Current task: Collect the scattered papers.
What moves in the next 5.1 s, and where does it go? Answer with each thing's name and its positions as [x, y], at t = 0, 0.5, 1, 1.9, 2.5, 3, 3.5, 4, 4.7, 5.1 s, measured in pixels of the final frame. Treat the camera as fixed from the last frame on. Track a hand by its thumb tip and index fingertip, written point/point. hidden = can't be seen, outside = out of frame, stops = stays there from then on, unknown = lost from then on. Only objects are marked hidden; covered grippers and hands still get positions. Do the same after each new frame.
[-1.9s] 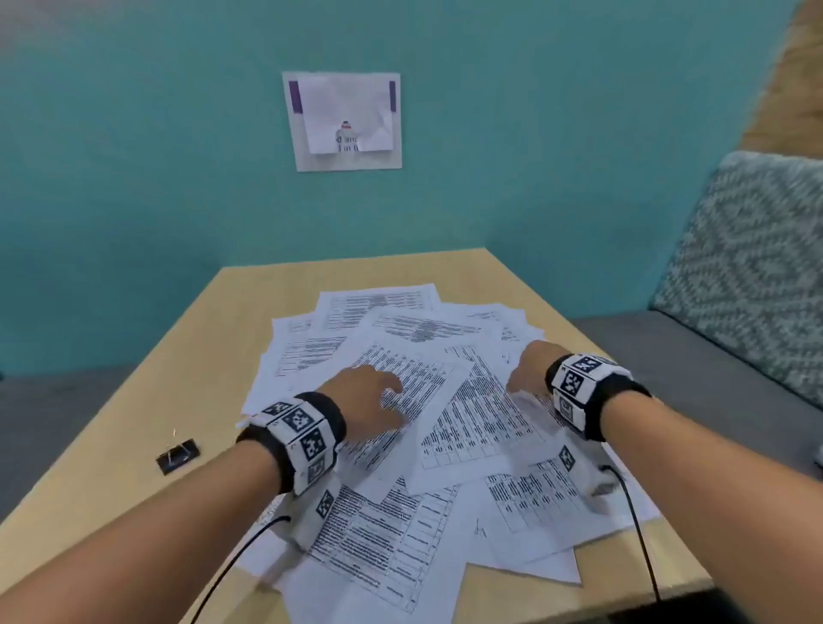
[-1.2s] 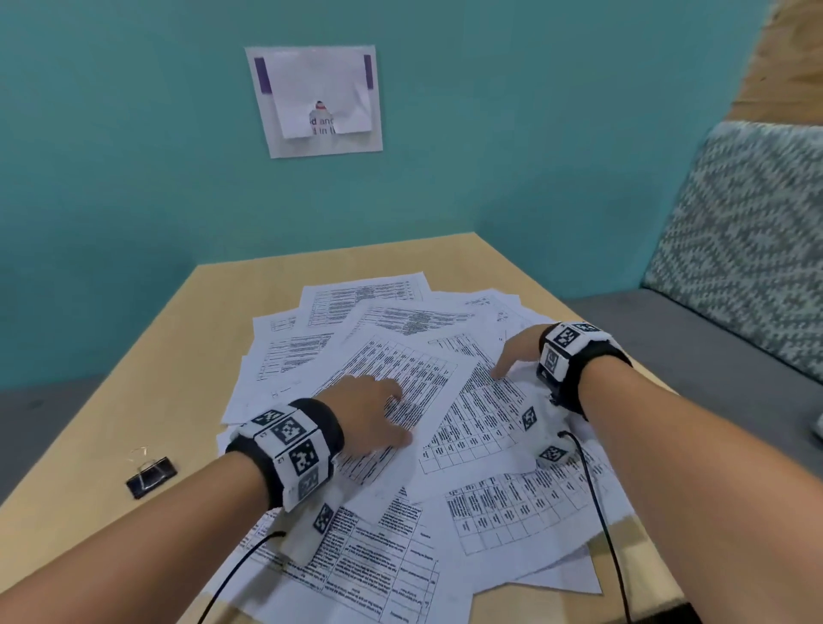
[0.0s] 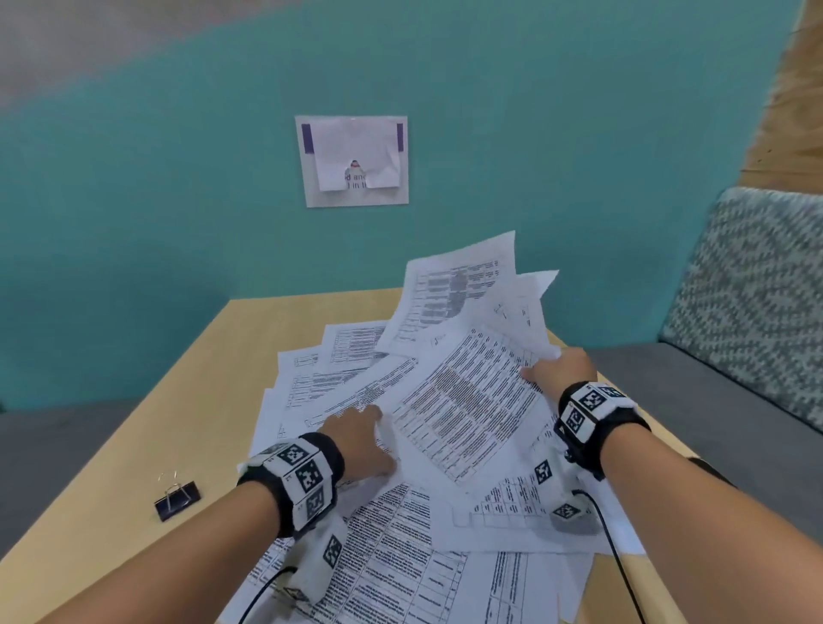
stack of printed papers: [469, 380] [470, 337] [520, 180] [393, 279] [386, 244] [389, 239] [369, 239] [362, 282] [358, 289] [454, 292]
left hand: [393, 463]/[380, 417] [388, 446]/[374, 441] [383, 445]/[376, 443] [251, 259]/[325, 269] [316, 307]/[312, 292] [289, 247]/[327, 267] [335, 265]/[317, 274] [311, 256]/[310, 265] [246, 243]/[252, 267] [186, 244]/[185, 254]
right hand: [521, 373]/[534, 373] [528, 325]/[531, 327] [572, 182]/[582, 187] [440, 298]/[452, 283] [442, 270]/[456, 252] [457, 267]/[469, 244] [456, 252]/[462, 240] [415, 276]/[423, 256] [405, 298]/[440, 321] [486, 290]/[502, 294]

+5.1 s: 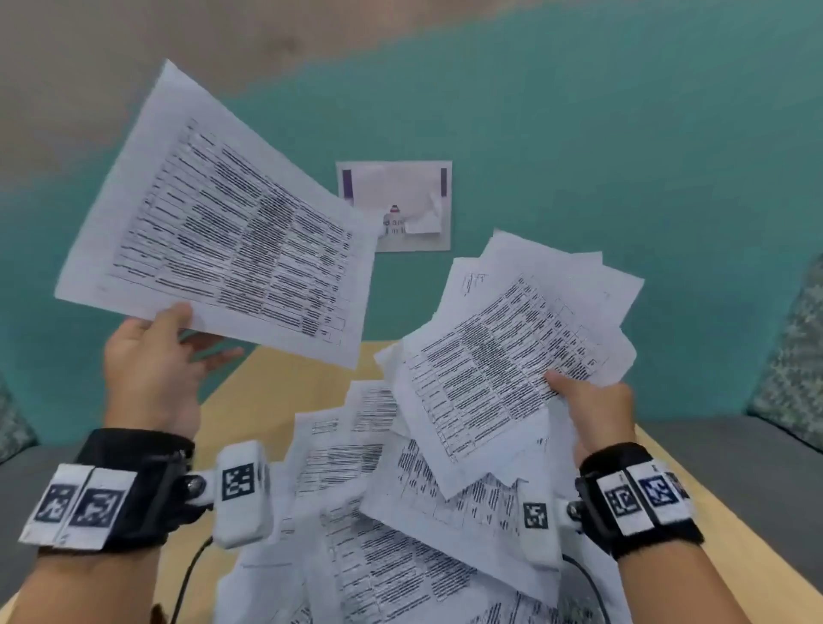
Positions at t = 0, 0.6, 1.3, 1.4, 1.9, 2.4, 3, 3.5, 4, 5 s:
stack of printed papers: [502, 367] [413, 349] [383, 341] [383, 333] [435, 332] [431, 330] [427, 330] [403, 368] [322, 308] [405, 307]
left hand: [184, 306]/[177, 320] [331, 337]/[311, 363] [310, 354]/[293, 337] [314, 348]/[294, 329] [304, 328]/[321, 326] [326, 349]/[321, 338] [336, 344]/[331, 335] [340, 365]/[313, 381] [256, 314]/[237, 309] [153, 263]/[246, 272]
right hand: [543, 365]/[562, 369] [473, 378]/[470, 364] [561, 317]/[478, 316] [485, 331]/[459, 327] [505, 362]/[510, 342] [474, 361]/[482, 365] [482, 377]/[486, 361] [472, 390]/[475, 359] [467, 374]/[462, 354] [485, 369]/[489, 365]

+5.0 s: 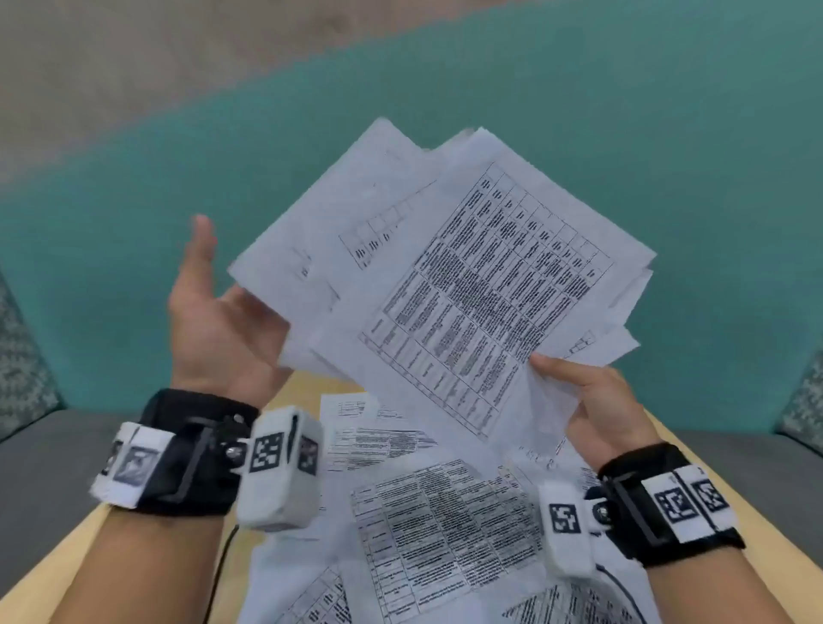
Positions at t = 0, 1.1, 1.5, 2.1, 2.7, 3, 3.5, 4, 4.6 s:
stack of printed papers: [457, 289] [461, 382] [475, 365] [449, 290] [427, 304] [430, 305] [434, 325] [438, 374] [437, 376]
left hand: [218, 225]/[300, 244] [359, 378]/[363, 354] [352, 354]/[328, 309] [383, 333]/[368, 310] [348, 332]/[351, 300] [343, 335]/[346, 304] [362, 341]/[357, 315] [369, 365]/[368, 344] [353, 317]/[355, 307]
right hand: [532, 359]/[531, 356] [528, 394]/[531, 373] [540, 379]/[546, 360] [503, 351]/[499, 350] [539, 363]/[541, 337] [526, 399]/[522, 379] [513, 363]/[511, 350] [494, 385]/[496, 368] [499, 377]/[501, 361]

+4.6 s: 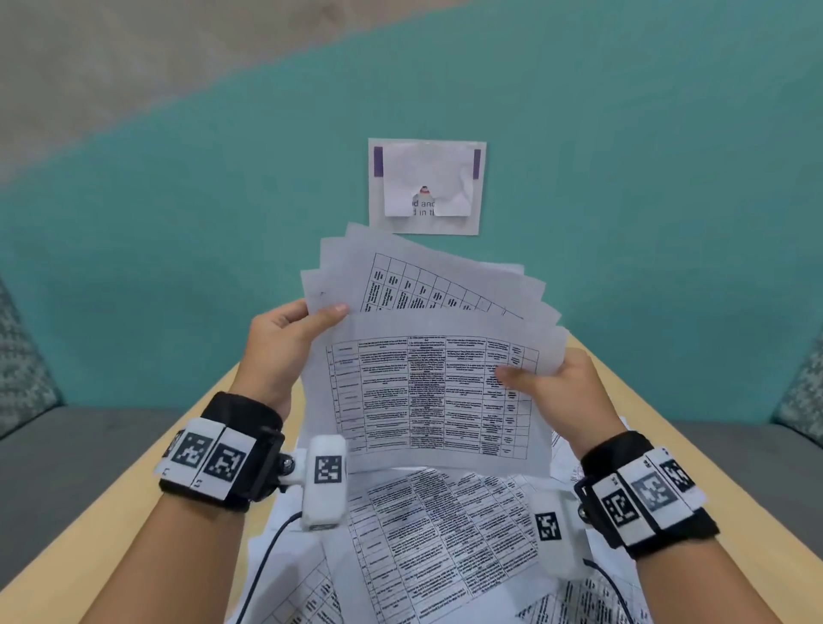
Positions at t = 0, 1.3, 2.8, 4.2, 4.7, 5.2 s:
stack of printed papers: [432, 367] [405, 316] [408, 335] [444, 368] [443, 382] [443, 380]
left hand: [347, 309]/[349, 299] [351, 289]/[383, 294] [366, 304]/[337, 285] [383, 342]/[377, 298] [380, 343]/[382, 310] [382, 356]/[388, 327]
right hand: [494, 368]/[497, 352] [439, 371]/[455, 361] [441, 382]/[455, 363] [500, 349]/[507, 328] [508, 361]/[508, 330] [507, 383]/[502, 349]

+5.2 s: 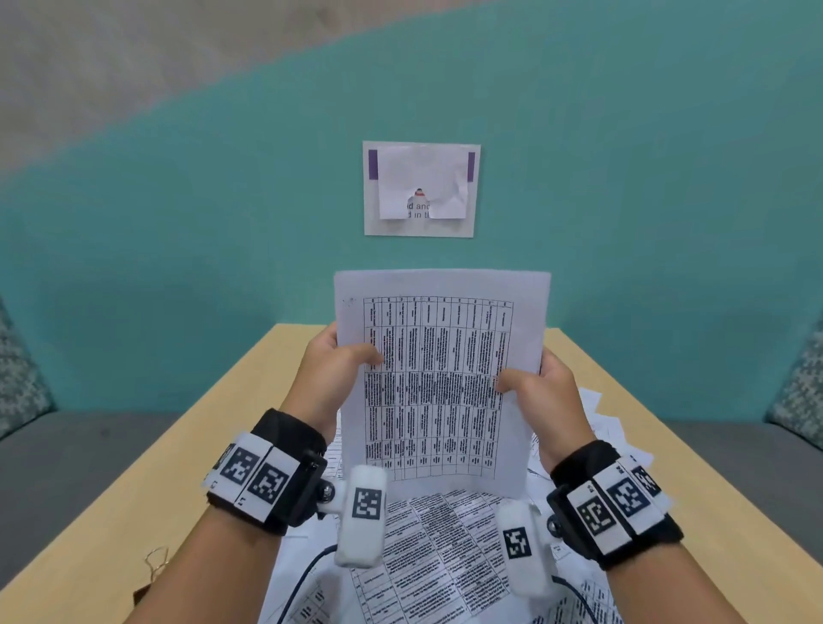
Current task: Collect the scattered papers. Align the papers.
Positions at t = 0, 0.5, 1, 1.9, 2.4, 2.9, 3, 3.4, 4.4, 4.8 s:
stack of printed papers: [437, 383] [437, 382] [418, 379] [421, 498] [424, 501] [423, 502] [424, 504] [421, 498] [417, 502] [415, 508]
small bunch of printed sheets: [602, 427] [602, 427] [602, 427] [602, 427] [602, 427] [499, 460] [495, 455] [484, 452] [566, 321] [389, 468]
left hand: [377, 360]/[383, 330] [379, 385]/[384, 347] [362, 388]/[358, 337] [352, 514]/[359, 464] [353, 515]/[355, 460] [352, 515]/[357, 463] [351, 516]/[359, 464] [351, 517]/[358, 463] [349, 518]/[354, 463] [318, 445]/[336, 457]
right hand: [502, 386]/[496, 351] [494, 401]/[486, 370] [507, 358]/[508, 333] [557, 441]/[595, 432] [526, 476]/[561, 454] [537, 462]/[564, 447] [534, 464]/[559, 445] [555, 456]/[572, 454] [598, 353]/[601, 363] [504, 459]/[519, 449]

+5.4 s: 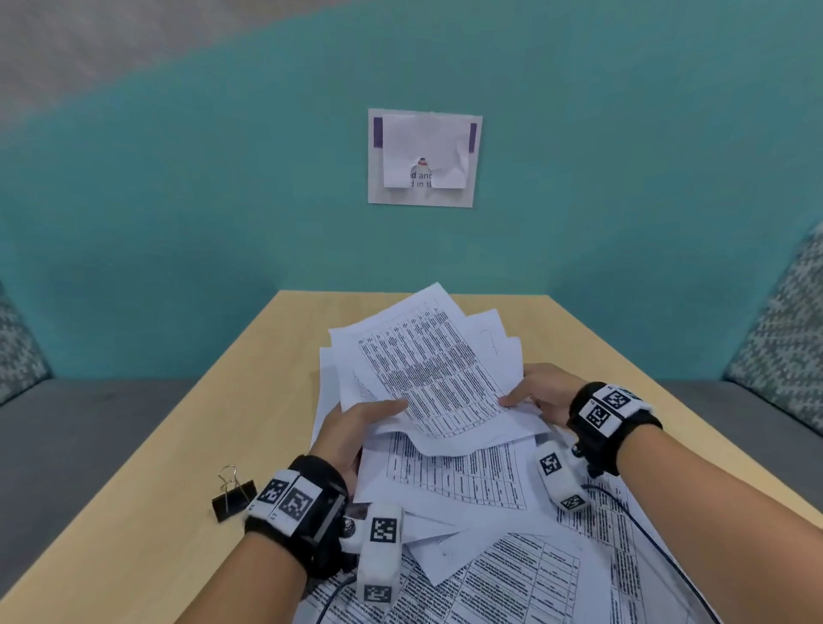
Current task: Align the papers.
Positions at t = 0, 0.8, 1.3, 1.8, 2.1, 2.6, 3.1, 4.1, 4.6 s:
stack of printed papers: [431, 405] [432, 409] [386, 383] [388, 411] [382, 409] [387, 411] [398, 413] [411, 410] [392, 379]
pair of printed sheets: [415, 339] [415, 339] [415, 339] [415, 339] [426, 333] [500, 261] [430, 280] hidden hidden
left hand: [416, 400]/[396, 403] [412, 422]/[398, 417] [349, 426]/[322, 388] [332, 435]/[322, 394] [330, 435]/[322, 396] [333, 438]/[322, 394] [344, 443]/[311, 395] [374, 393]/[354, 397] [348, 420]/[335, 383]
right hand: [497, 415]/[498, 394] [499, 408]/[488, 391] [530, 365]/[532, 373] [484, 361]/[504, 366] [485, 352]/[505, 363] [568, 295]/[560, 301] [509, 334]/[514, 335] [489, 337]/[463, 325] [480, 311]/[519, 303]

